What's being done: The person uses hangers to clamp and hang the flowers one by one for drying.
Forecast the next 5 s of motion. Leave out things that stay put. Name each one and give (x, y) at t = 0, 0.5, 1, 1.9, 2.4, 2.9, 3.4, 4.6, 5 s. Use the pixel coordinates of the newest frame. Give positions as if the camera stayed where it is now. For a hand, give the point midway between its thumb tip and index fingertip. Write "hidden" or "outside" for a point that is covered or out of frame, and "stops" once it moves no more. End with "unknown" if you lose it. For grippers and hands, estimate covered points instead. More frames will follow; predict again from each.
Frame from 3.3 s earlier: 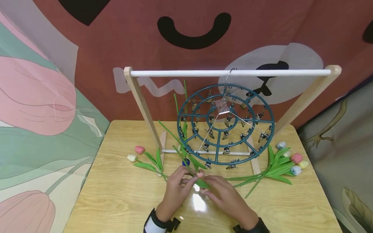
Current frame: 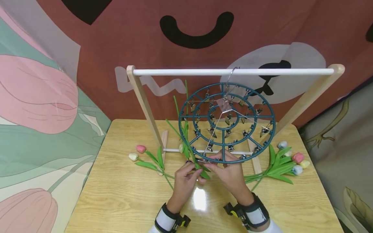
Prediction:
pale pink tulip: (195, 164) (195, 165) (196, 163) (190, 162) (194, 160) (212, 166) stops
white tulip: (159, 170) (159, 170) (159, 170) (159, 170) (159, 170) (159, 170) (159, 169) (186, 181) (198, 184)
left hand: (205, 169) (205, 170) (204, 169) (196, 166) (193, 162) (180, 166) (171, 176) (203, 186) (206, 184)
right hand: (208, 163) (208, 163) (206, 163) (227, 178) (236, 174) (249, 173) (254, 172) (230, 192) (235, 190)

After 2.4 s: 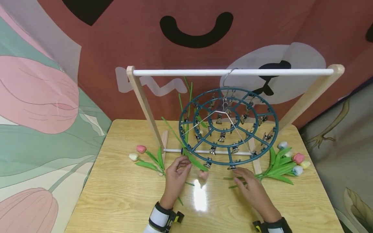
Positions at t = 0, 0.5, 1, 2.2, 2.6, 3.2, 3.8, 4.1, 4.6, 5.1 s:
pale pink tulip: (189, 157) (207, 163) stops
white tulip: (159, 170) (159, 170) (159, 169) (185, 181) (197, 183) (204, 179) (202, 176) (201, 174) (198, 171) (199, 171)
left hand: (192, 162) (179, 166) (171, 176) (203, 186) (205, 184) (204, 180) (206, 178) (209, 177) stops
right hand: (235, 175) (249, 174) (254, 173) (229, 192) (234, 190) (230, 187) (212, 193) (215, 190) (228, 179) (225, 166)

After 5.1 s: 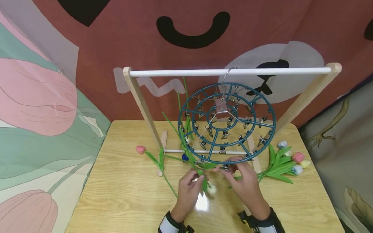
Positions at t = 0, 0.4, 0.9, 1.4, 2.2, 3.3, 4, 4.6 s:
white tulip: (198, 171) (199, 171) (200, 170) (201, 169) (198, 167) (219, 165) stops
left hand: (207, 176) (208, 176) (210, 174) (211, 174) (207, 171) (192, 170) (170, 178) (172, 179)
right hand: (224, 166) (221, 168) (219, 170) (217, 170) (211, 165) (252, 165) (260, 168) (252, 176)

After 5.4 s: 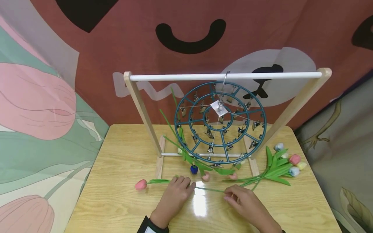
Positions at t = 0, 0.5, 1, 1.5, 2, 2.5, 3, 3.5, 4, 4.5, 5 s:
pink tulip: (179, 184) (192, 186) (200, 183) (198, 184) (195, 180) (196, 179) (198, 181) (199, 181) (201, 178) (201, 168) (202, 167)
left hand: (194, 187) (200, 186) (200, 184) (202, 184) (199, 180) (207, 181) (209, 185) (211, 187) (213, 184) (213, 174) (215, 171)
right hand: (226, 197) (230, 190) (225, 188) (208, 197) (218, 197) (219, 196) (259, 152) (250, 154) (235, 160) (226, 164) (219, 167)

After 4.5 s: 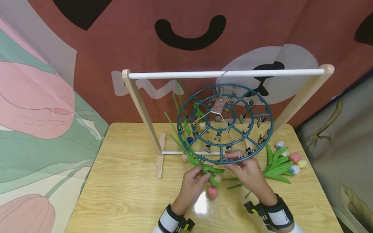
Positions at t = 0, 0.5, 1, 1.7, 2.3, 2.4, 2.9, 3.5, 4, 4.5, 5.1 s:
pink tulip: (202, 167) (202, 165) (204, 165) (193, 162) (183, 156) (182, 155) (180, 151) (181, 150) (186, 155) stops
left hand: (214, 173) (216, 169) (216, 169) (202, 166) (190, 158) (188, 158) (183, 153) (183, 154) (188, 168) (219, 187) (228, 179)
right hand: (226, 162) (219, 165) (217, 165) (231, 176) (236, 176) (236, 177) (240, 175) (263, 172) (266, 175) (261, 177) (254, 175)

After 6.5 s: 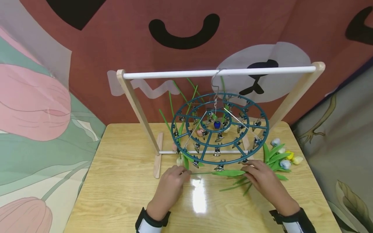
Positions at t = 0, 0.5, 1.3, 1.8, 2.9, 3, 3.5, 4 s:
pink tulip: (218, 173) (204, 169) (184, 167) (182, 163) (187, 160) stops
left hand: (190, 175) (199, 181) (197, 171) (194, 171) (195, 165) stops
right hand: (243, 172) (234, 174) (204, 174) (194, 165) (197, 159) stops

